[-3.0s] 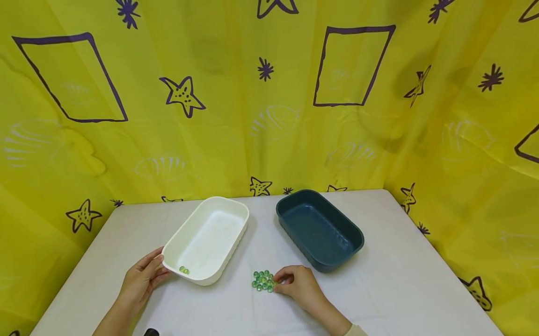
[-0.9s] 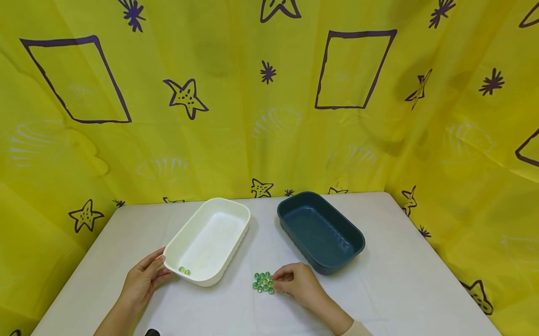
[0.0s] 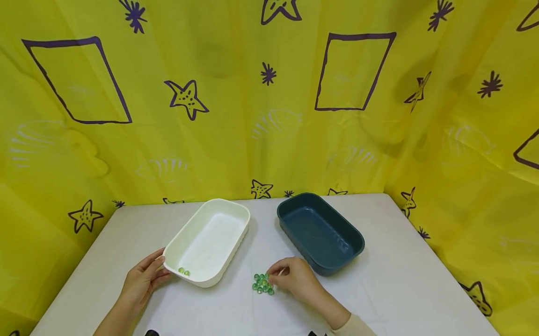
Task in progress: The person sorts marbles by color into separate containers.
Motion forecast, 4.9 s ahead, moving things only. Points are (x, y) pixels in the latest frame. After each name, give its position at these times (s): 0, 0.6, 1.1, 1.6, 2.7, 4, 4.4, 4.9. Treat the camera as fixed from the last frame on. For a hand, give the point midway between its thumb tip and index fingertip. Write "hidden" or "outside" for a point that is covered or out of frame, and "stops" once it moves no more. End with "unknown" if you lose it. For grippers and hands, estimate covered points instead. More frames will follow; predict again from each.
yellow-green glass marble: (269, 276) (263, 271) (256, 264) (244, 261) (236, 256) (223, 255) (216, 254) (208, 257)
right hand: (272, 280) (266, 273) (258, 267) (247, 263) (240, 257) (226, 256) (219, 256) (211, 259)

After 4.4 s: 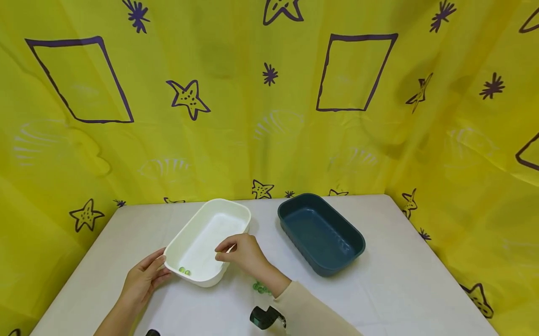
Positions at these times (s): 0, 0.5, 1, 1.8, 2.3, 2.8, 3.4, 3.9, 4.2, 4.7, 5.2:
yellow-green glass marble: (217, 254) (209, 256) (202, 257) (194, 258) (191, 253) (185, 255) stops
right hand: (220, 256) (212, 259) (206, 260) (195, 260) (192, 257) (192, 254) (210, 241) (241, 243) (250, 248) (263, 260) (272, 270)

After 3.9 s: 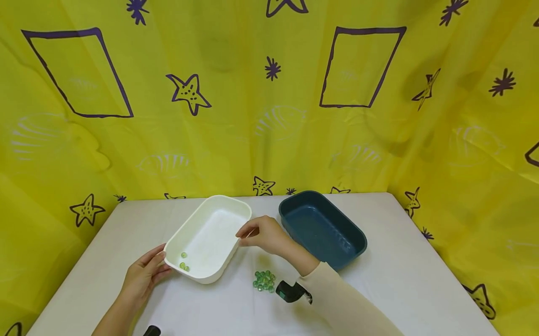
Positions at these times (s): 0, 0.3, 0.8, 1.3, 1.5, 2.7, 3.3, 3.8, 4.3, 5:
right hand: (241, 241) (251, 246) (264, 258) (273, 269) (273, 272) (276, 279) stops

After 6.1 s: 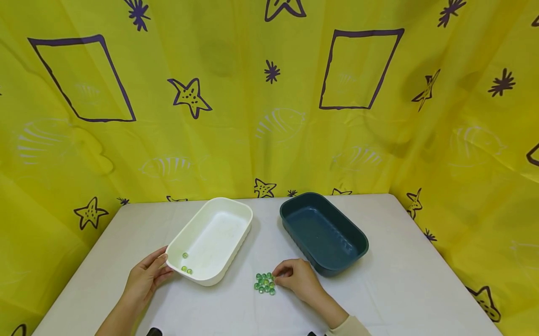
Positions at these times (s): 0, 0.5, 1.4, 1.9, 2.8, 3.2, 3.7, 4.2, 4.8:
yellow-green glass marble: (273, 278) (274, 276) (272, 270) (271, 266) (263, 260) (257, 257) (251, 255) (246, 254) (239, 255)
right hand: (278, 281) (278, 278) (277, 270) (275, 267) (266, 262) (259, 259) (253, 257) (248, 256) (240, 257)

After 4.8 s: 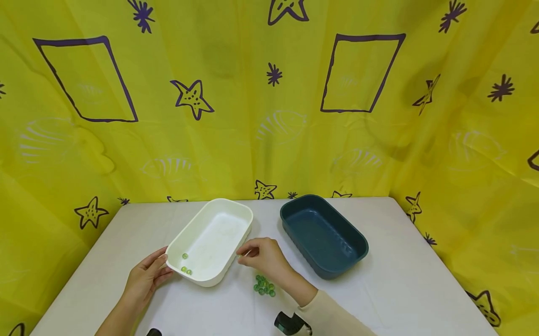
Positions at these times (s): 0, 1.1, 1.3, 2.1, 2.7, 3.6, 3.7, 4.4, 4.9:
yellow-green glass marble: (239, 257) (219, 260) (216, 261) (206, 261) (200, 260) (192, 255) stops
right hand: (241, 258) (219, 263) (217, 264) (207, 265) (202, 263) (195, 257) (194, 256) (194, 253) (205, 242)

